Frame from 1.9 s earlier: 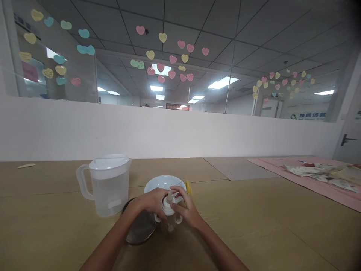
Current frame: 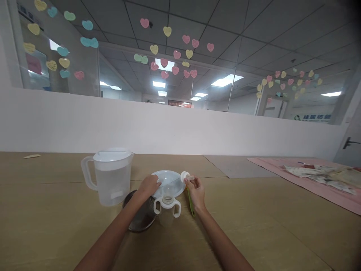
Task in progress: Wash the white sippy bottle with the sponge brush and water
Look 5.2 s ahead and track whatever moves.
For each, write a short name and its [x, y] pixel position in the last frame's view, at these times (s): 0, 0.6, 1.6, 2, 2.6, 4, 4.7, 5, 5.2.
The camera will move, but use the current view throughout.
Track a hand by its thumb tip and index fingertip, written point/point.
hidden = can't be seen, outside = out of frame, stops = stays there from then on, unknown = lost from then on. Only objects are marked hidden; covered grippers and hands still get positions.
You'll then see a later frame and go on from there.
translucent water pitcher: [113, 177] [113, 177] [113, 177] [113, 177] hidden [133, 161] stops
white screw collar ring: [184, 177] [179, 183] [159, 187] stops
clear silicone nipple: [191, 178] [185, 181] [183, 183] hidden hidden hidden hidden hidden hidden
left hand: [161, 182]/[160, 183] [184, 190]/[186, 180] [158, 191]/[161, 181] [146, 159]/[147, 154] unknown
right hand: [186, 180]/[189, 177] [184, 182]/[183, 180] [182, 188]/[181, 183] [182, 188]/[179, 186] [182, 189]/[179, 187] [181, 189]/[181, 184] stops

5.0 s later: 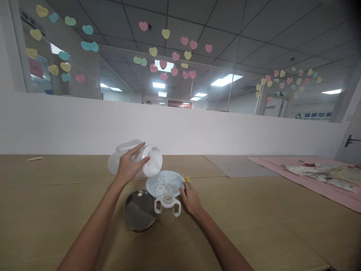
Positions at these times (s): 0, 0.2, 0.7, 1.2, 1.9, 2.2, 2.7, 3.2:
translucent water pitcher: [135, 161] [135, 160] [136, 157] [135, 164] [143, 172] [143, 170] [140, 171] [139, 171]
left hand: [149, 156]/[145, 143] [150, 157]/[147, 144] [154, 158]/[151, 143] [134, 149]/[126, 141] [156, 160]/[156, 158] [156, 161]/[157, 161] [153, 160]/[154, 160] [152, 160]/[153, 161]

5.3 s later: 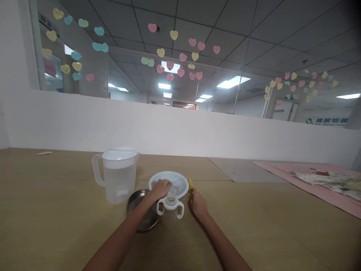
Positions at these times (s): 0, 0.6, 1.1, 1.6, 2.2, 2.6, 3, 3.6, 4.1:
yellow sponge brush: [192, 188] [182, 178] [183, 179] [181, 178] stops
left hand: [172, 183]/[171, 187] [167, 169]/[169, 166] [168, 168]/[167, 166] [168, 165]/[169, 169] [173, 169]/[172, 173] [173, 170]/[170, 176] [174, 173]/[173, 178] [167, 167]/[165, 173] [165, 165]/[162, 172]
right hand: [195, 199]/[192, 192] [187, 191]/[183, 181] [187, 192]/[183, 183] [186, 193]/[182, 183] [186, 192]/[183, 183] [186, 192]/[183, 184] [187, 191]/[184, 184] [186, 192]/[182, 186] [189, 192]/[184, 185]

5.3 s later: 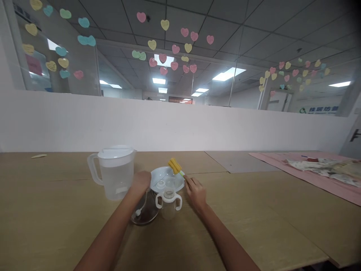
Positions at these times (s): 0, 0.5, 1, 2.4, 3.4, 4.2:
yellow sponge brush: [180, 172] [180, 171] [181, 171] [182, 181] [179, 181] [177, 179]
clear dome bottle cap: hidden [170, 181] [168, 180] [174, 171] [171, 171] [170, 170]
left hand: [152, 182]/[152, 185] [169, 184]/[173, 185] [168, 185]/[169, 183] [180, 177]/[182, 168] [176, 181]/[177, 168] [174, 181]/[174, 168]
right hand: [187, 182]/[184, 177] [187, 182]/[184, 176] [187, 182]/[184, 177] [183, 185]/[183, 188] stops

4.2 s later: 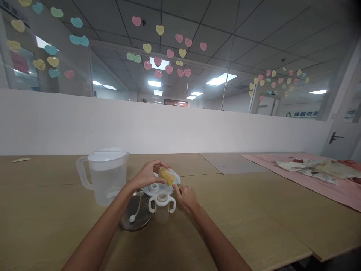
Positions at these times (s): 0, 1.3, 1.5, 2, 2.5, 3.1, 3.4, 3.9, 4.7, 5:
yellow sponge brush: [171, 182] [170, 183] [170, 182] [167, 186] [169, 184] [176, 179] [177, 178] [177, 175] stops
clear dome bottle cap: [163, 173] [158, 174] [156, 176] [157, 177] [156, 176] [131, 197] stops
left hand: [167, 184]/[167, 170] [161, 185]/[162, 172] [160, 188]/[162, 175] [161, 188]/[163, 175] [159, 188]/[162, 175] [134, 199]/[137, 189] [137, 195]/[141, 182] [170, 188]/[171, 187] [164, 189]/[163, 187] [165, 176]/[163, 176]
right hand: [174, 186]/[178, 193] [173, 188]/[174, 198] [173, 185]/[176, 196] [169, 190]/[172, 202] [172, 187]/[175, 196] [179, 185]/[183, 190] [180, 183]/[183, 189] [181, 182]/[183, 188] [180, 183]/[183, 190] [181, 182]/[182, 191]

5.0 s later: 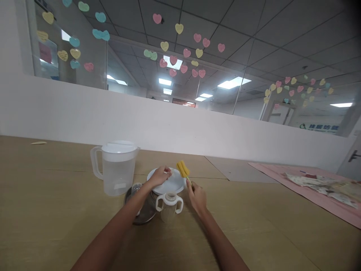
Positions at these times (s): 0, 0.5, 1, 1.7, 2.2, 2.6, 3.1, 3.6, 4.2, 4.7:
yellow sponge brush: [186, 175] [181, 179] [191, 175] [182, 178] stops
clear silicone nipple: [169, 172] [175, 163] [169, 163] [175, 167] [163, 160] [169, 162] [169, 162] [167, 165] [174, 170] [173, 168]
left hand: [173, 174]/[171, 174] [175, 166]/[173, 166] [169, 163]/[168, 166] [176, 169]/[175, 170] [162, 162]/[162, 164] [172, 165]/[170, 165] [171, 165]/[171, 166] [169, 167]/[167, 168] [175, 169]/[173, 168] [172, 168]/[172, 169]

